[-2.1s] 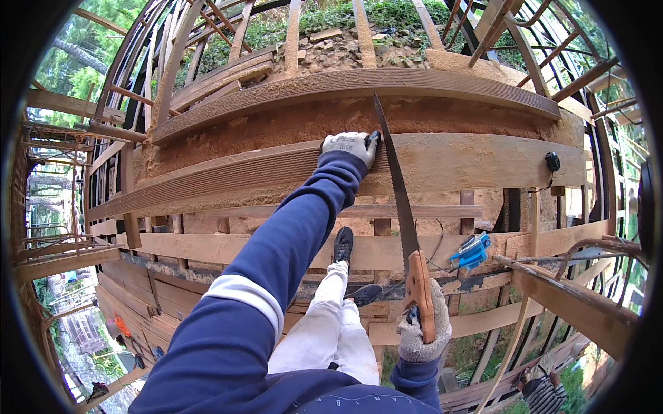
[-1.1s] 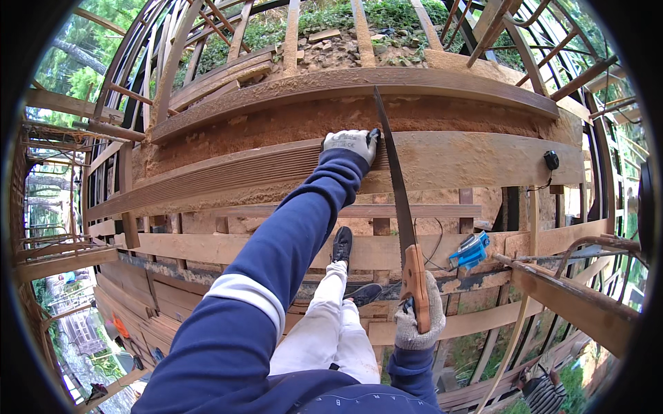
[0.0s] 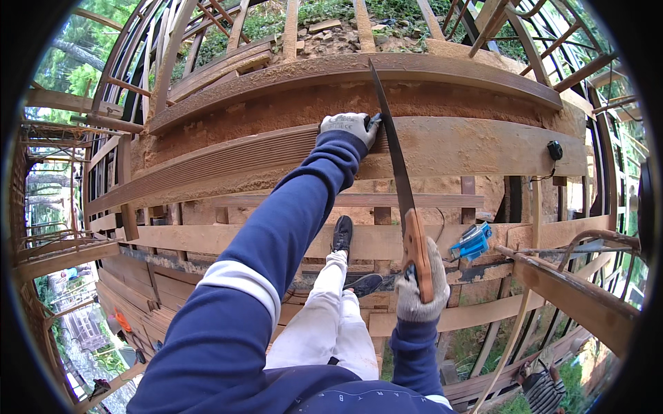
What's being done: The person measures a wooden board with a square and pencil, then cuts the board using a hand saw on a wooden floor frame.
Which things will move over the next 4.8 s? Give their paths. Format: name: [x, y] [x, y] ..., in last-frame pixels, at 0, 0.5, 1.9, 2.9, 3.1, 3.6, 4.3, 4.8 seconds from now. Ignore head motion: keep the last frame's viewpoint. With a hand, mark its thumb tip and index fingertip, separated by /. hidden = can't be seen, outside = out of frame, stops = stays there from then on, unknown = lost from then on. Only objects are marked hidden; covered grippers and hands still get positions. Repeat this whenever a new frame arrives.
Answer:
hand saw with wooden handle: [402, 184] [400, 193] [400, 205] [400, 199] [402, 181] [401, 200] [404, 199] [397, 171]
right hand: [404, 279]/[429, 250] [406, 285]/[426, 256] [402, 294]/[423, 267] [409, 286]/[424, 263] [405, 277]/[427, 250] [407, 291]/[425, 263] [407, 283]/[425, 258] [401, 261]/[423, 234]

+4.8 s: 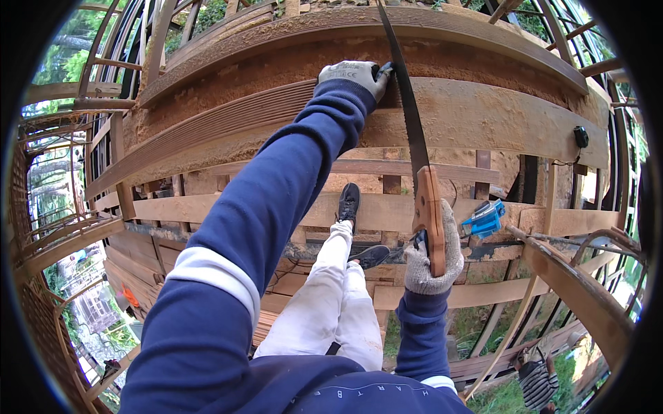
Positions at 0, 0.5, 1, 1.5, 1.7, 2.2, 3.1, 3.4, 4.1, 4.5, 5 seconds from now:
hand saw with wooden handle: [416, 140] [419, 152] [416, 130] [417, 159] [416, 131] [418, 163] [413, 143] [414, 127] [414, 132] [417, 192] [419, 196]
right hand: [416, 248]/[442, 217] [416, 254]/[444, 223] [415, 239]/[446, 207] [415, 261]/[438, 232] [418, 241]/[441, 211] [414, 266]/[437, 237] [410, 256]/[435, 225] [413, 243]/[439, 208] [410, 241]/[440, 202] [406, 296]/[435, 265] [412, 297]/[440, 267]

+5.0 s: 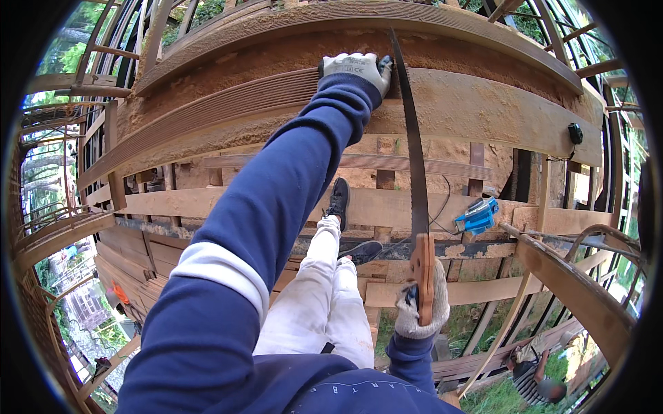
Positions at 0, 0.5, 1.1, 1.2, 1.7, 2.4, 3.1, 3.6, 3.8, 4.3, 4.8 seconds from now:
hand saw with wooden handle: [417, 182] [420, 183] [418, 132] [416, 131] [414, 156] [418, 125] [416, 189] [415, 181] [416, 125] [406, 162] [404, 185]
right hand: [411, 284]/[439, 254] [415, 281]/[435, 252] [414, 243]/[439, 206] [411, 242]/[437, 204] [411, 266]/[434, 232] [416, 240]/[439, 205] [407, 272]/[431, 241] [413, 280]/[430, 252] [412, 233]/[438, 201] [396, 266]/[424, 233] [393, 291]/[422, 260]

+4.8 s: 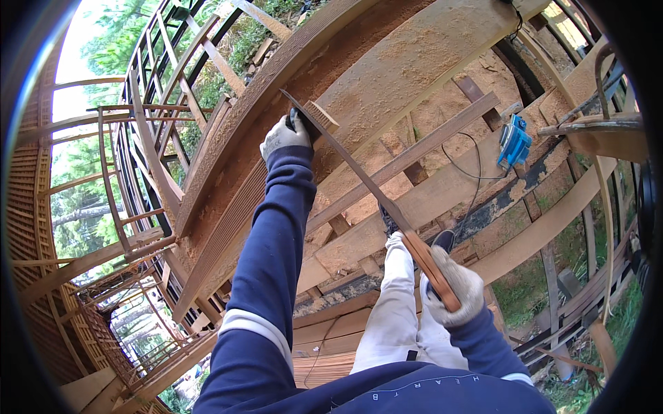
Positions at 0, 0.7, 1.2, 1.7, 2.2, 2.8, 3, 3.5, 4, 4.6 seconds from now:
hand saw with wooden handle: [376, 195] [362, 161] [439, 145] [404, 144] [373, 161] [363, 158] [405, 186] [392, 174] [370, 151] [326, 153]
left hand: [296, 112]/[293, 123] [300, 108]/[296, 119] [317, 112]/[297, 103] [346, 156]/[305, 122] [327, 144]/[292, 121] [326, 143]/[293, 122] [328, 140]/[293, 121] [326, 141]/[292, 121] [330, 144]/[296, 123] [322, 148]/[288, 124]
right hand: [427, 286]/[430, 246] [411, 250]/[415, 202] [473, 262]/[489, 219] [454, 271]/[469, 223] [431, 259]/[442, 214] [424, 243]/[431, 201] [453, 271]/[459, 239] [440, 253]/[444, 216] [435, 244]/[433, 201] [401, 251]/[399, 197]

